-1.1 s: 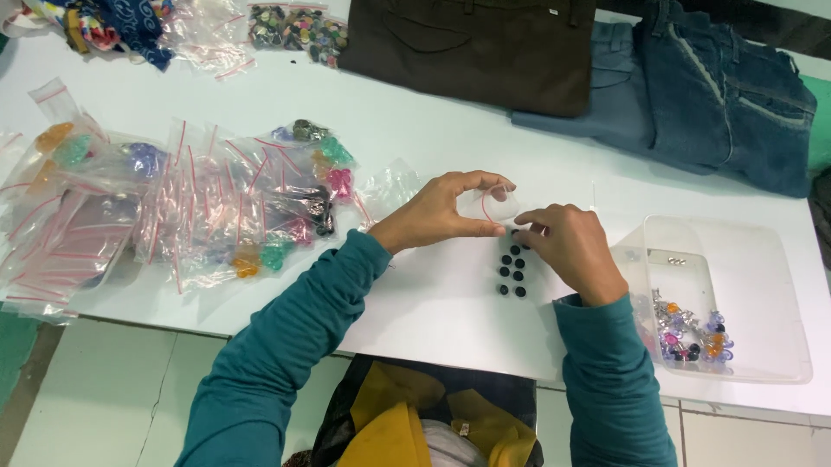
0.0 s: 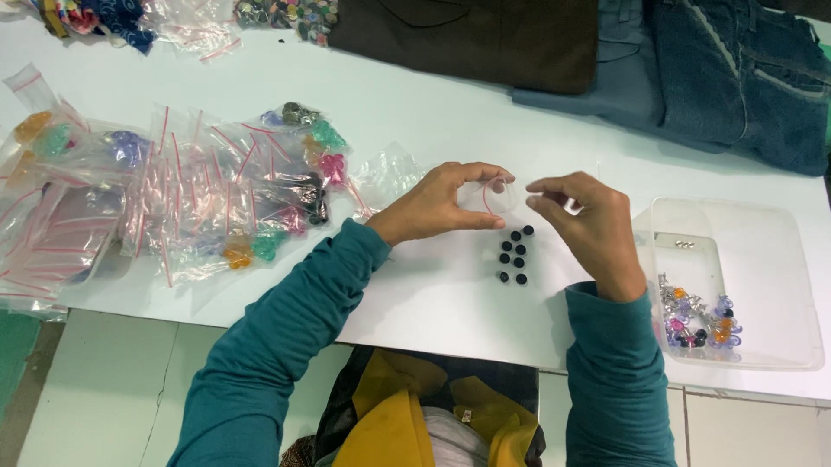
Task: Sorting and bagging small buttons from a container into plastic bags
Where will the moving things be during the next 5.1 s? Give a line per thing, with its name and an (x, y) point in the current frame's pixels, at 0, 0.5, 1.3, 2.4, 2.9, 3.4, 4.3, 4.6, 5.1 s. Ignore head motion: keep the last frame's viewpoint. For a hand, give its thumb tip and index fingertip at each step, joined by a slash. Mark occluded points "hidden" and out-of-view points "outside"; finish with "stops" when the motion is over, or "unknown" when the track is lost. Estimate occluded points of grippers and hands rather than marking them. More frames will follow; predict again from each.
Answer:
black button: (527, 230) (519, 223) (504, 211) hidden hidden hidden hidden hidden hidden
black button: (515, 236) (509, 228) (495, 212) hidden hidden hidden hidden hidden hidden
black button: (506, 245) (506, 245) (506, 245) (515, 222) hidden hidden hidden hidden hidden
black button: (521, 279) (521, 279) (521, 279) (521, 279) (521, 279) (521, 279) (521, 279) (521, 279) (510, 247)
left hand: (503, 228)/(510, 179) (502, 228)/(510, 178) (504, 234)/(512, 185) (501, 229)/(508, 179) (504, 237)/(513, 188) (499, 223)/(506, 170) (507, 244)/(518, 195) (502, 234)/(512, 183) (503, 239)/(512, 184)
right hand: (531, 202)/(532, 188) (515, 239)/(512, 226) (504, 209)/(509, 192) (516, 234)/(512, 215) (514, 217)/(516, 203) (513, 269)/(502, 249) (517, 215)/(521, 200) (530, 215)/(530, 207) (488, 293)/(481, 281)

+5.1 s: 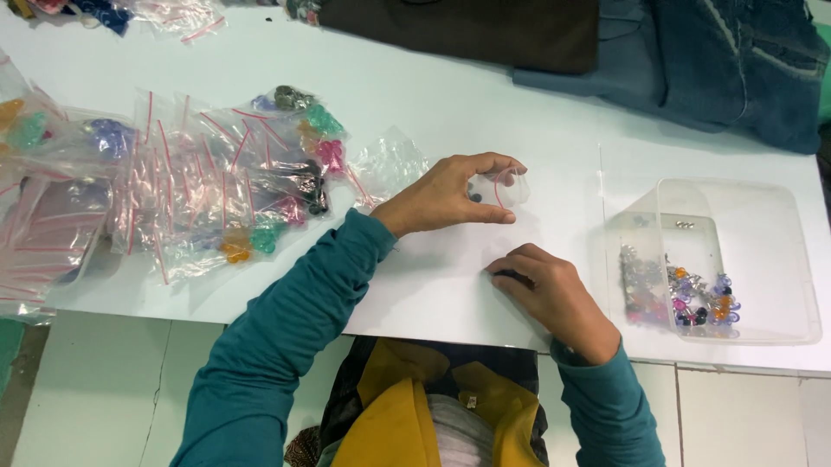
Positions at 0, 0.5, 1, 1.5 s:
small clear zip bag: (497, 189) (495, 192) (478, 184) (489, 204)
black button: (520, 232) (509, 193) hidden hidden
left hand: (515, 225)/(522, 168) (515, 227)/(525, 173) (485, 148)/(518, 149) (501, 172)/(526, 175)
right hand: (497, 279)/(490, 268) (520, 189)/(520, 168) (527, 166)/(529, 140) (507, 185)/(511, 172)

